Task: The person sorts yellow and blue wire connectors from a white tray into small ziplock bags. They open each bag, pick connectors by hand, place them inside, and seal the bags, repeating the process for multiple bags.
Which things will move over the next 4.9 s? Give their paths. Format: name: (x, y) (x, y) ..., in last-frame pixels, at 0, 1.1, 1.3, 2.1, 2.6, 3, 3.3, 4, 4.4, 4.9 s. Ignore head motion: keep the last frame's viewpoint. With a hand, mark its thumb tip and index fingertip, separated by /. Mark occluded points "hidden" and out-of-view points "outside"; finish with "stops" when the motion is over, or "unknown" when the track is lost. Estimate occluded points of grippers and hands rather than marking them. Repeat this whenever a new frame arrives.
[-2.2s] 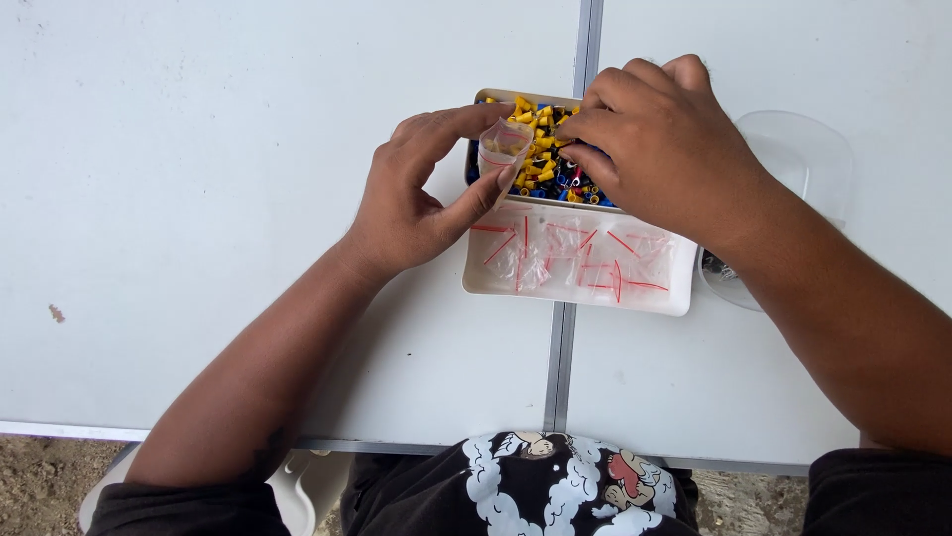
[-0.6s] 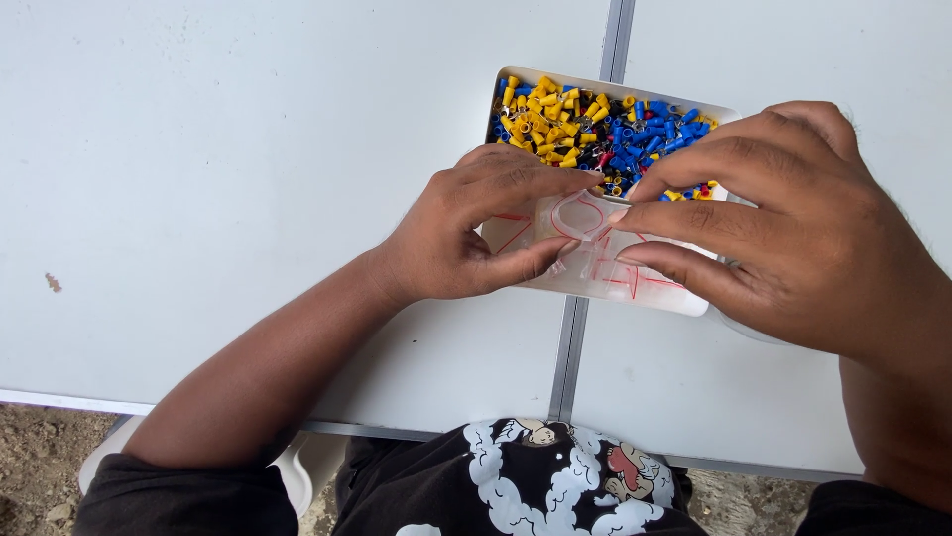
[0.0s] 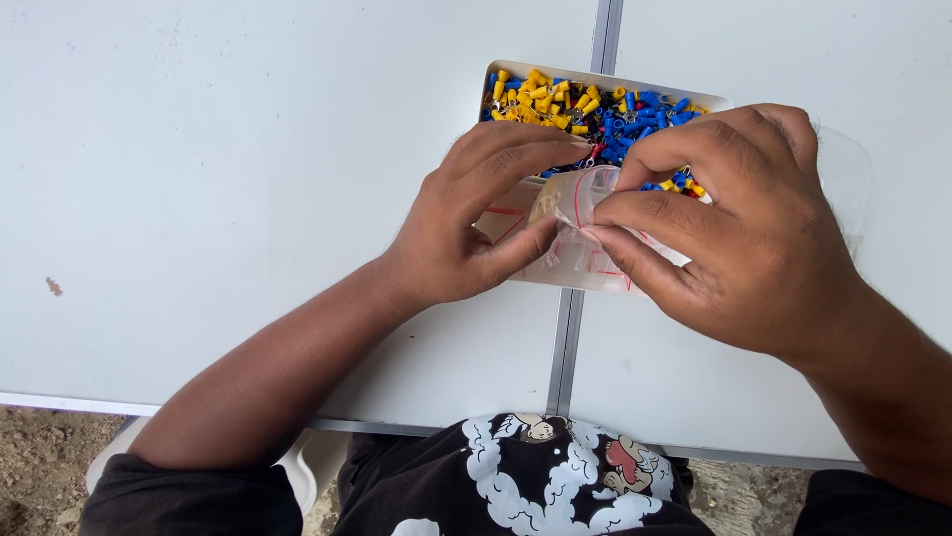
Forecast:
small clear ziplock bag with red seal: (573, 199) (564, 201) (584, 178) (547, 93) (545, 93) (549, 98) (554, 102) (559, 122) (552, 117) (556, 130)
yellow wire connector: hidden hidden hidden hidden hidden hidden (624, 91) (606, 100) (549, 130) hidden
left hand: (557, 215)/(577, 154) (540, 226)/(551, 202) (561, 213)/(563, 180) (501, 118)/(507, 99) (494, 118)/(508, 94) (503, 124)/(513, 101) (501, 124)/(511, 100) (511, 134)/(523, 113) (506, 133)/(517, 113) (530, 160)/(532, 117)
right hand: (590, 211)/(610, 219) (604, 182)/(632, 170) (629, 151)/(648, 157) (709, 55)/(700, 51) (563, 163)/(550, 138) (566, 154)/(563, 158) (634, 95)/(636, 87) (617, 108)/(623, 97) (610, 120)/(604, 105) (600, 138)/(607, 122)

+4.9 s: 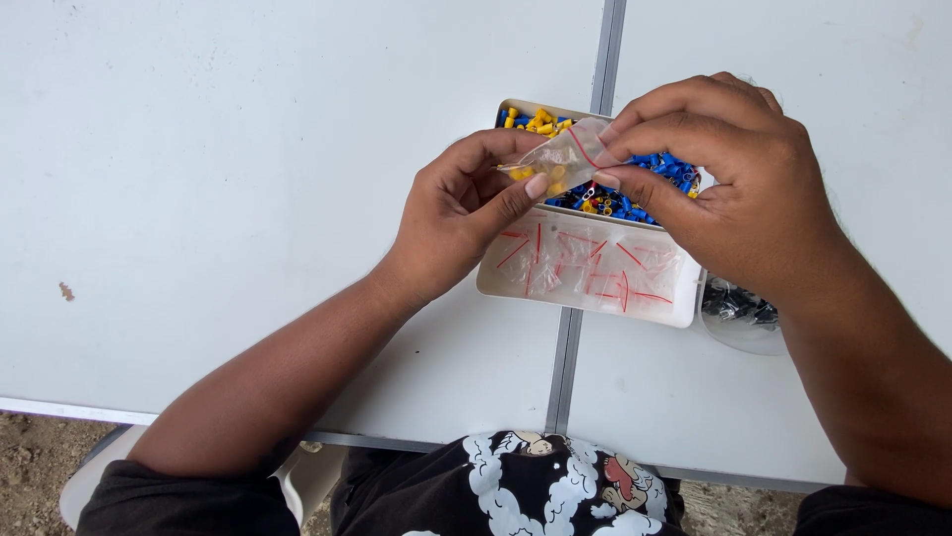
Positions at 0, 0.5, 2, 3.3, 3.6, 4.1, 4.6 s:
small clear ziplock bag with red seal: (562, 159) (542, 190) (565, 180) (571, 196) (570, 194) (575, 192) (563, 194)
yellow wire connector: hidden hidden (699, 162) (635, 177) (620, 183) hidden hidden
left hand: (539, 184)/(541, 147) (519, 216)/(515, 208) (546, 201)/(540, 185) (561, 226)/(564, 201) (560, 226)/(563, 198) (560, 226)/(561, 193) (542, 206)/(542, 175)
right hand: (601, 168)/(607, 154) (586, 199)/(593, 189) (692, 167)/(697, 157) (634, 182)/(650, 169) (622, 195)/(630, 174) (617, 210)/(627, 188) (605, 218)/(614, 205)

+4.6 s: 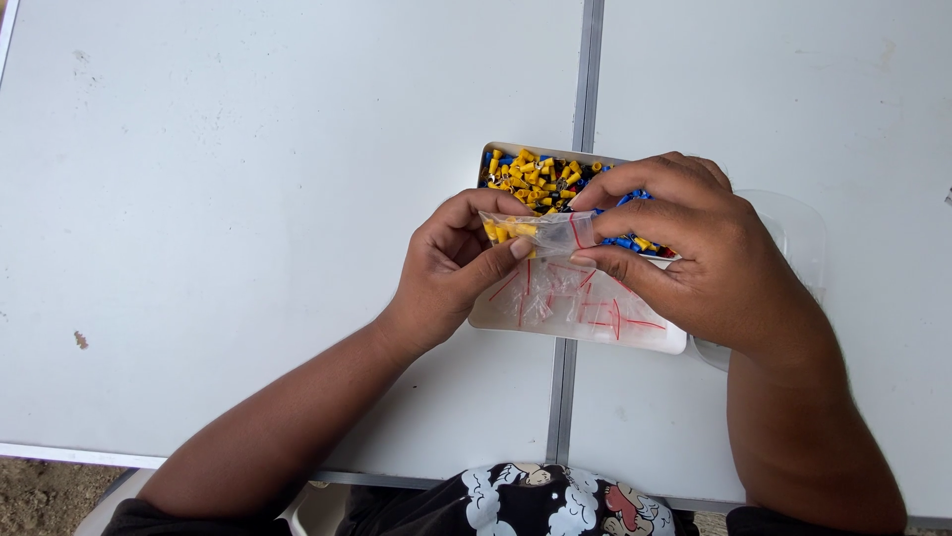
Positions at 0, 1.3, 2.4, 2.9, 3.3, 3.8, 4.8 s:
small clear ziplock bag with red seal: (541, 234) (541, 240) (539, 211) (538, 215) (535, 207) (534, 209) (546, 226)
left hand: (523, 245)/(522, 216) (537, 276)/(545, 243) (527, 243)/(525, 224) (529, 245)/(526, 228) (521, 239)/(520, 220) (523, 241)/(519, 224) (538, 256)/(540, 230)
right hand: (582, 255)/(590, 243) (581, 239)/(599, 230) (587, 215)/(580, 193) (608, 217)/(575, 187) (606, 219)/(601, 193) (582, 224)/(578, 203) (583, 202)/(601, 194)

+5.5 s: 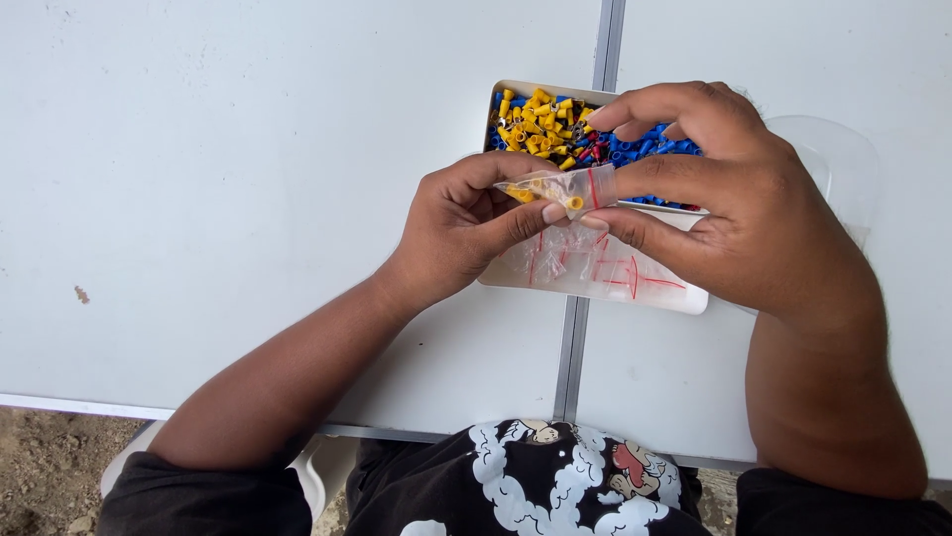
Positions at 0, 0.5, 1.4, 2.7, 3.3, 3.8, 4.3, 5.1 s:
small clear ziplock bag with red seal: (564, 191) (559, 183) (536, 175) (549, 171) (536, 180) (570, 155) (567, 143) (574, 153)
left hand: (553, 216)/(557, 185) (561, 230)/(566, 192) (499, 182)/(498, 139) (531, 177)/(536, 145) (514, 199)/(508, 161) (536, 202)/(531, 154) (523, 187)/(524, 145) (536, 195)/(533, 133)
right hand: (599, 209)/(597, 194) (604, 181)/(603, 176) (579, 189)/(588, 188) (588, 180)/(598, 181) (574, 197)/(600, 200) (625, 149)/(630, 149) (651, 131)/(639, 133) (607, 171)/(594, 120)

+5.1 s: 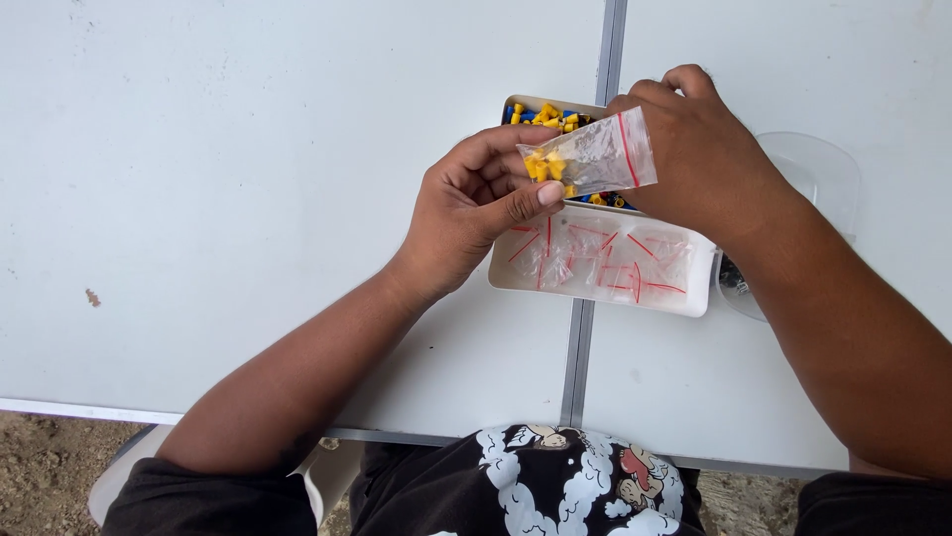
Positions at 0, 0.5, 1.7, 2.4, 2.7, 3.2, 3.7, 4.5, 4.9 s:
small clear ziplock bag with red seal: (591, 156) (600, 175) (604, 221) (621, 206) (625, 214) (619, 231) (597, 232) (599, 222) (616, 210)
yellow wire connector: hidden hidden (609, 215) (629, 203) (614, 209) hidden hidden hidden hidden
left hand: (554, 196)/(551, 138) (566, 207)/(564, 164) (582, 236)/(597, 202) (582, 238)/(591, 209) (595, 257)/(603, 229) (589, 247)/(602, 219) (573, 237)/(586, 220) (574, 248)/(587, 192) (580, 239)/(577, 187)
right hand: (614, 179)/(601, 130) (664, 159)/(667, 148) (630, 209)/(640, 226) (671, 186)/(672, 183) (665, 197)/(656, 178) (664, 233)/(656, 220) (647, 237)/(639, 232) (647, 221)/(638, 220) (652, 223)/(669, 196)

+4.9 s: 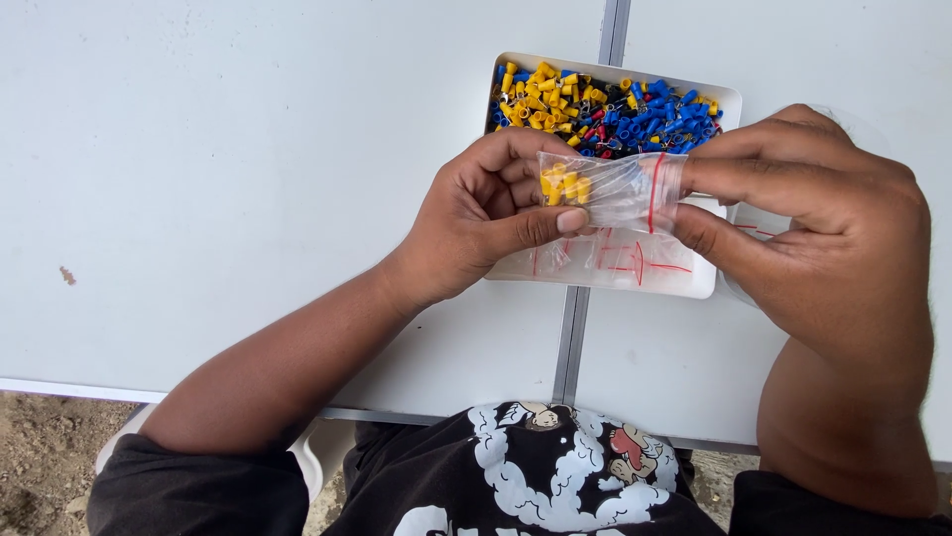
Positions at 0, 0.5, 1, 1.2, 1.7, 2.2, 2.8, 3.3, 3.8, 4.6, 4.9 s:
small clear ziplock bag with red seal: (613, 189) (641, 163) (576, 209) (571, 191) (553, 168) (550, 173) (553, 162) (551, 159) (552, 178) (547, 169) (548, 169)
left hand: (571, 223)/(570, 163) (595, 234)/(574, 129) (589, 223)/(585, 183) (579, 227)/(577, 169) (567, 208)/(555, 138) (563, 209)/(555, 142) (571, 202)/(550, 112) (568, 199)/(551, 107) (554, 208)/(558, 141) stops
right hand: (653, 204)/(674, 174) (664, 179)/(681, 154) (576, 223)/(586, 221) (630, 220)/(645, 201) (659, 111)/(651, 101) (596, 93)/(599, 97) (590, 144)/(559, 165) (579, 142)/(593, 155) (641, 140)/(642, 120) (673, 74)/(629, 76) (669, 64)/(639, 71)

